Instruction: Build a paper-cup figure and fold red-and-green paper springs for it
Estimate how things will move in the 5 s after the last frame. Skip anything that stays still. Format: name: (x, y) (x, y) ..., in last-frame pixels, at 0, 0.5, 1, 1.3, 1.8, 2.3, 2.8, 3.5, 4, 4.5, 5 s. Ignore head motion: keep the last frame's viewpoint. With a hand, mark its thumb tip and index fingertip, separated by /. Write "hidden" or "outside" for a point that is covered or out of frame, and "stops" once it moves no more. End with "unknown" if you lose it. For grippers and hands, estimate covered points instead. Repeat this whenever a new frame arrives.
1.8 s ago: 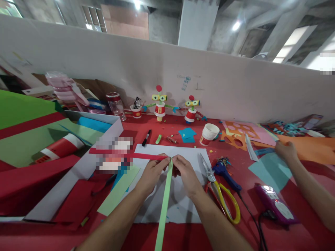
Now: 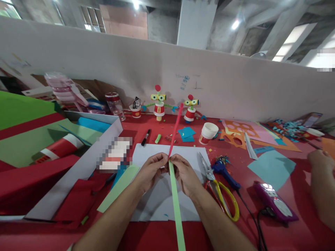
left hand: (170, 157)/(168, 163) (171, 160)/(168, 165) (169, 156)/(167, 162) (168, 154)/(165, 163) (169, 161)/(164, 168) (170, 158)/(163, 166) (167, 159)/(166, 156) (169, 158)/(165, 158) (169, 157)/(165, 159) (170, 157)/(168, 158) (170, 158)/(170, 158)
right hand: (170, 159)/(172, 165) (167, 162)/(172, 168) (170, 158)/(168, 165) (170, 158)/(171, 167) (167, 160)/(168, 169) (169, 158)/(169, 165) (172, 155)/(170, 161) (170, 157)/(169, 158) stops

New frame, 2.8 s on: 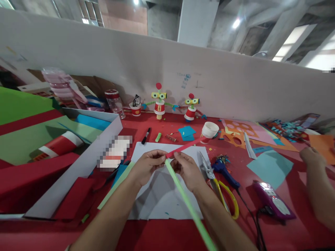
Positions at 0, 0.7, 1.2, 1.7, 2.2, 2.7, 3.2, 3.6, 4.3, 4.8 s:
joined red and green paper strips: (167, 160) (170, 157) (168, 158) (169, 156) (170, 157) (172, 155) (172, 155) (168, 157) stops
left hand: (168, 158)/(167, 155) (171, 157)/(166, 157) (170, 156)/(166, 158) (171, 156)/(169, 157) (171, 157)/(171, 157) (140, 154)/(127, 143) (154, 151)/(157, 147) (170, 157)/(170, 157) (169, 157)/(167, 158) (167, 163)/(168, 160)
right hand: (173, 154)/(171, 160) (171, 156)/(170, 157) (170, 159)/(170, 157) (171, 158)/(173, 159) (170, 158)/(172, 157) (173, 155)/(174, 154) (172, 156)/(173, 155) (169, 158)/(170, 156) stops

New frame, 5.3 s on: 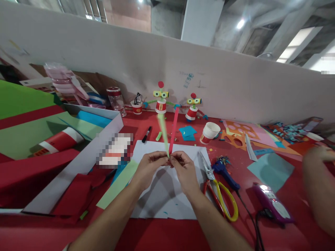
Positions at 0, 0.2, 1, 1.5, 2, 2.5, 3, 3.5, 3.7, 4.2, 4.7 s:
left hand: (171, 160)/(172, 158) (171, 157)/(173, 157) (169, 154)/(170, 159) (171, 154)/(171, 160) (171, 156)/(169, 157) (171, 155)/(169, 159) (169, 155)/(165, 164) (170, 156)/(169, 163) (172, 157)/(171, 162) (170, 154)/(169, 156) (171, 155)/(168, 155)
right hand: (171, 156)/(171, 157) (171, 157)/(171, 157) (170, 157)/(169, 160) (170, 159)/(171, 163) (173, 155)/(171, 161) (170, 157)/(170, 166) (173, 154)/(169, 165) (170, 158)/(171, 158) (173, 157)/(174, 156) (169, 158)/(170, 157) (170, 157)/(168, 156)

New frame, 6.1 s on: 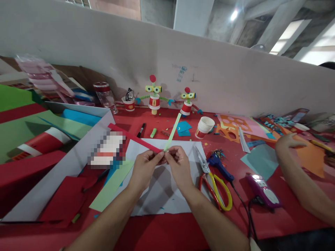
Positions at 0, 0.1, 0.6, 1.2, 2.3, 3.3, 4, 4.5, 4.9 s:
left hand: (166, 152)/(164, 157) (164, 151)/(162, 155) (164, 152)/(163, 153) (164, 152)/(162, 153) (164, 151)/(165, 154) (163, 153)/(162, 151) (167, 155)/(165, 148) (168, 155)/(168, 151) (167, 155)/(168, 151)

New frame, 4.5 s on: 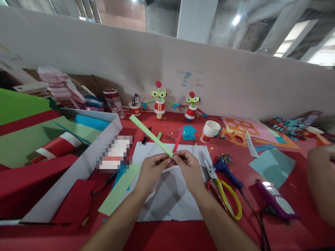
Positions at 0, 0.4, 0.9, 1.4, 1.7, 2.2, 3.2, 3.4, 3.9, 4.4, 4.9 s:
left hand: (174, 160)/(175, 156) (173, 160)/(174, 156) (173, 157)/(172, 157) (172, 159)/(171, 159) (174, 159)/(171, 159) (169, 156)/(166, 157) (171, 158)/(167, 158) (171, 160)/(167, 159) (174, 159)/(172, 160) (173, 159)/(171, 161) (175, 159)/(173, 158)
right hand: (174, 156)/(174, 156) (174, 157)/(174, 156) (172, 156)/(169, 158) (172, 158)/(171, 162) (174, 158)/(174, 163) (171, 160)/(170, 156) (168, 162)/(169, 160) (167, 163)/(167, 161) (172, 158)/(170, 159) (171, 158)/(170, 158) (175, 156)/(174, 157)

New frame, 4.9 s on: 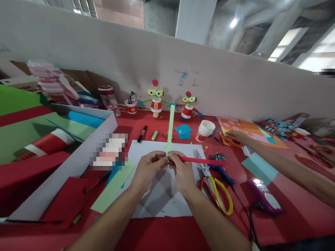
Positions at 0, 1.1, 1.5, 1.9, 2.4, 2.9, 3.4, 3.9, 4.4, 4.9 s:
left hand: (169, 157)/(168, 156) (168, 156)/(166, 154) (165, 154)/(161, 151) (166, 156)/(164, 155) (167, 157)/(167, 154) (167, 156)/(167, 156) (165, 154)/(164, 151) (168, 156)/(165, 154) (164, 154)/(159, 153) (165, 156)/(160, 153)
right hand: (170, 153)/(169, 155) (170, 153)/(169, 153) (167, 154)/(165, 155) (165, 154)/(166, 156) (167, 154)/(167, 154) (167, 155)/(168, 154) (164, 156)/(162, 154) (166, 157)/(165, 156) (161, 160)/(163, 154) (163, 160)/(164, 158)

